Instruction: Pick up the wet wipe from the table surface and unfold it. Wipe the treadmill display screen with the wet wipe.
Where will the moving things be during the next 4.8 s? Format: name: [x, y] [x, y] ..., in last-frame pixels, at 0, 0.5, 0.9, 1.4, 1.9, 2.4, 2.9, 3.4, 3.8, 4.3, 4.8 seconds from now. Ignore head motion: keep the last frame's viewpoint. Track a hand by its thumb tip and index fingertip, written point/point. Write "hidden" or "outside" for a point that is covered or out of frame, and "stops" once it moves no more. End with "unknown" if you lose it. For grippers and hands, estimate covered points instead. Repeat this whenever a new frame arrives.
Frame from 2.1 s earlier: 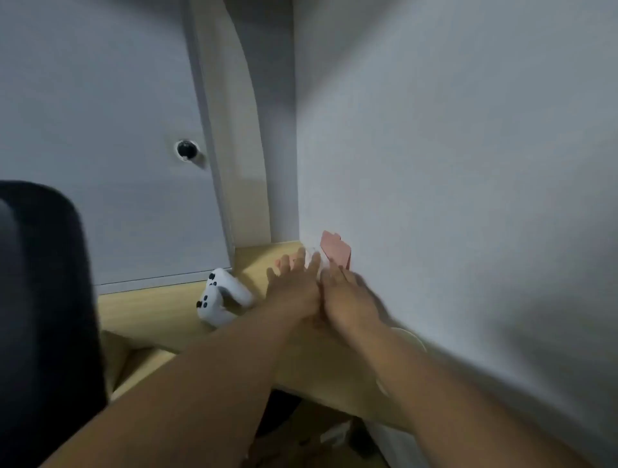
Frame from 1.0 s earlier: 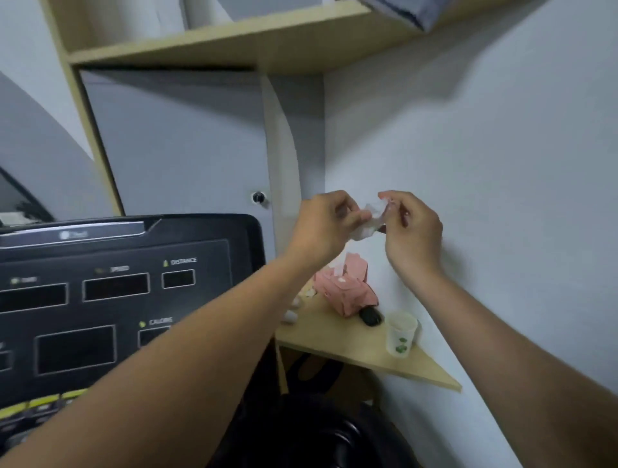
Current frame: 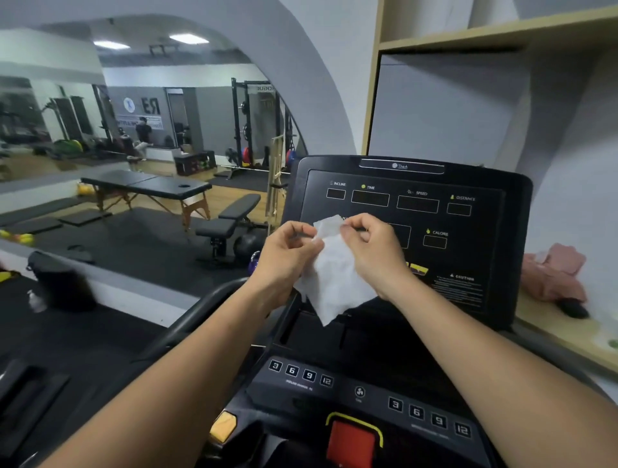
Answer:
white wet wipe: [333, 271] [346, 244] [347, 237] [334, 211] [330, 198] [323, 220] [322, 201] [322, 172] [320, 173] [310, 209] [313, 230]
left hand: [321, 243]/[314, 237] [338, 210]/[338, 218] [326, 211]/[335, 210] [306, 202]/[311, 200] [318, 223]/[320, 203] [311, 245]/[316, 230] [312, 232]/[310, 204] [312, 196]/[315, 168] [317, 196]/[310, 170] [315, 237]/[303, 214] [323, 266]/[311, 241]
right hand: [344, 225]/[341, 231] [349, 214]/[352, 217] [350, 216]/[362, 220] [354, 198]/[348, 199] [333, 228]/[329, 216] [325, 256]/[320, 238] [318, 235]/[321, 207] [319, 204]/[319, 174] [317, 195]/[320, 170] [313, 234]/[312, 214] [319, 252]/[312, 239]

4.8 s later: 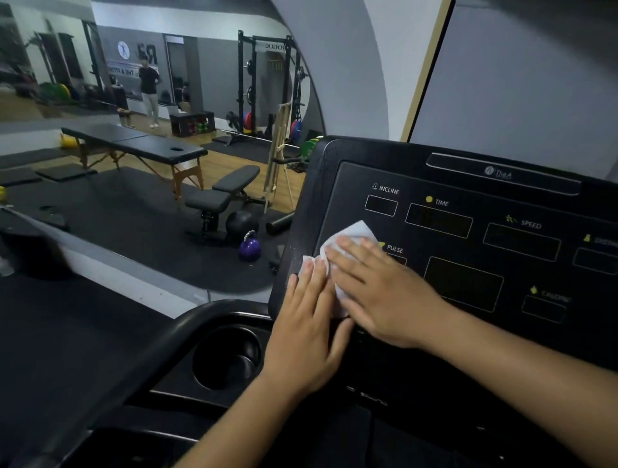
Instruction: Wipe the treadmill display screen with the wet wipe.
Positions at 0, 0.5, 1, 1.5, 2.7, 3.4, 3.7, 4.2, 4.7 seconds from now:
white wet wipe: [337, 259] [316, 236] [349, 194] [351, 181] [341, 276] [375, 276] [395, 197] [393, 233] [413, 256]
left hand: [348, 319]/[332, 274] [334, 292]/[302, 246] [359, 251]/[328, 199] [351, 225]/[330, 179] [312, 293]/[320, 271] [335, 293]/[354, 265] [365, 230]/[375, 190] [376, 268]/[379, 220] [403, 303]/[402, 244]
right hand: [343, 298]/[332, 270] [326, 273]/[316, 233] [345, 236]/[343, 189] [350, 218]/[352, 176] [327, 327]/[336, 277] [360, 329]/[366, 277] [373, 240]/[388, 195] [380, 276]/[391, 234] [398, 305]/[411, 261]

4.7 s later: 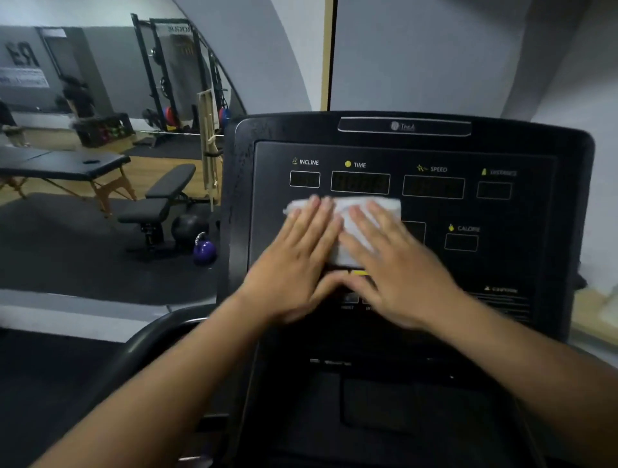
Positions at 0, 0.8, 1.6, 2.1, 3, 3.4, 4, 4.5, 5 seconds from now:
white wet wipe: [345, 222] [345, 133] [355, 204] [357, 241] [388, 312] [413, 165] [414, 160] [447, 150] [451, 235]
left hand: [344, 268]/[333, 213] [350, 176]/[333, 127] [355, 255]/[343, 202] [349, 293]/[344, 241] [381, 369]/[380, 314] [418, 221]/[398, 173] [423, 211]/[404, 162] [457, 196]/[439, 144] [454, 299]/[438, 242]
right hand: [339, 272]/[345, 227] [339, 183]/[349, 132] [348, 267]/[357, 211] [365, 295]/[357, 249] [404, 373]/[392, 315] [413, 226]/[415, 174] [412, 220]/[416, 166] [444, 203]/[452, 148] [446, 287]/[449, 240]

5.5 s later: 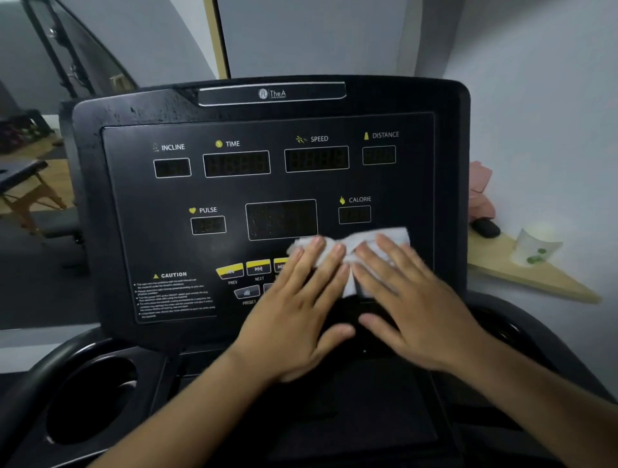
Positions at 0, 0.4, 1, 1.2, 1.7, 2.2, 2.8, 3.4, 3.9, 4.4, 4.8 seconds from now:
white wet wipe: [350, 255] [358, 172] [364, 92] [375, 202] [408, 127] [426, 96] [433, 172] [431, 219] [418, 228] [403, 211] [386, 293]
left hand: [352, 322]/[343, 259] [373, 238]/[349, 180] [376, 154]/[355, 98] [388, 273]/[369, 213] [418, 196]/[401, 144] [437, 165]/[427, 103] [442, 239]/[435, 177] [441, 281]/[420, 226] [428, 280]/[404, 235] [405, 266]/[388, 220] [390, 359]/[377, 302]
right hand: [360, 313]/[355, 259] [359, 231]/[365, 178] [367, 144]/[372, 97] [372, 257]/[379, 203] [410, 177]/[421, 135] [427, 153]/[442, 90] [430, 230]/[441, 170] [440, 275]/[438, 220] [429, 278]/[424, 232] [407, 272]/[416, 220] [397, 357]/[401, 297]

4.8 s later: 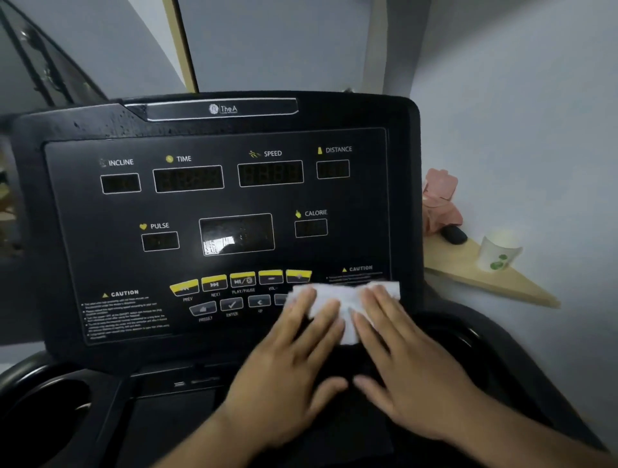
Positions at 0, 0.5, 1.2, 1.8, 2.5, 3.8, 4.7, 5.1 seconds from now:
white wet wipe: [346, 305] [328, 151] [286, 180] [225, 155] [180, 264] [22, 155] [106, 355] [89, 307]
left hand: [347, 372]/[337, 314] [341, 207]/[331, 161] [290, 246]/[278, 196] [235, 214]/[222, 162] [167, 334]/[168, 274] [57, 223]/[33, 170] [94, 426]/[111, 365] [95, 380]/[94, 321]
right hand: [356, 369]/[361, 308] [334, 206]/[339, 150] [295, 236]/[301, 184] [237, 214]/[243, 156] [203, 326]/[198, 262] [58, 232]/[55, 162] [129, 406]/[134, 353] [107, 352]/[121, 300]

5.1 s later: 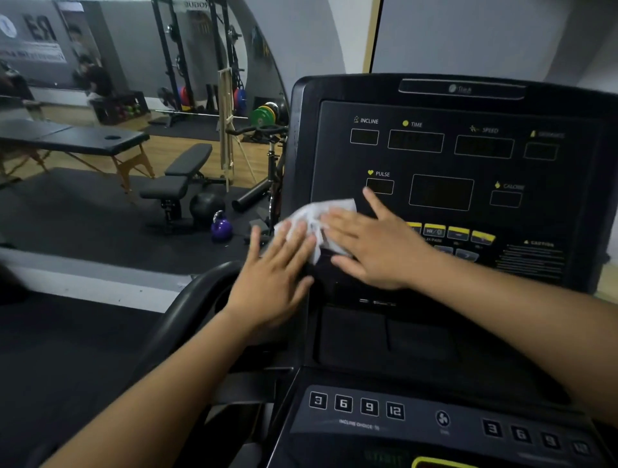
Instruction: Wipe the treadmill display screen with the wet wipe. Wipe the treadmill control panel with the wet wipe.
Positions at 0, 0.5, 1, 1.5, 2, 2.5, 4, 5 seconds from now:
white wet wipe: [315, 225] [333, 93] [331, 251] [346, 286] [352, 320] [347, 318] [352, 324] [350, 347]
left hand: [310, 279]/[308, 238] [335, 139]/[324, 103] [323, 302]/[322, 265] [350, 310]/[334, 298] [342, 309]/[327, 308] [354, 357]/[342, 317] [370, 354]/[353, 331] [375, 379]/[358, 356]
right hand: [335, 258]/[330, 227] [337, 133]/[338, 92] [349, 283]/[341, 250] [359, 283]/[352, 277] [390, 311]/[392, 315] [349, 360]/[347, 320] [355, 381]/[347, 331] [374, 395]/[346, 354]

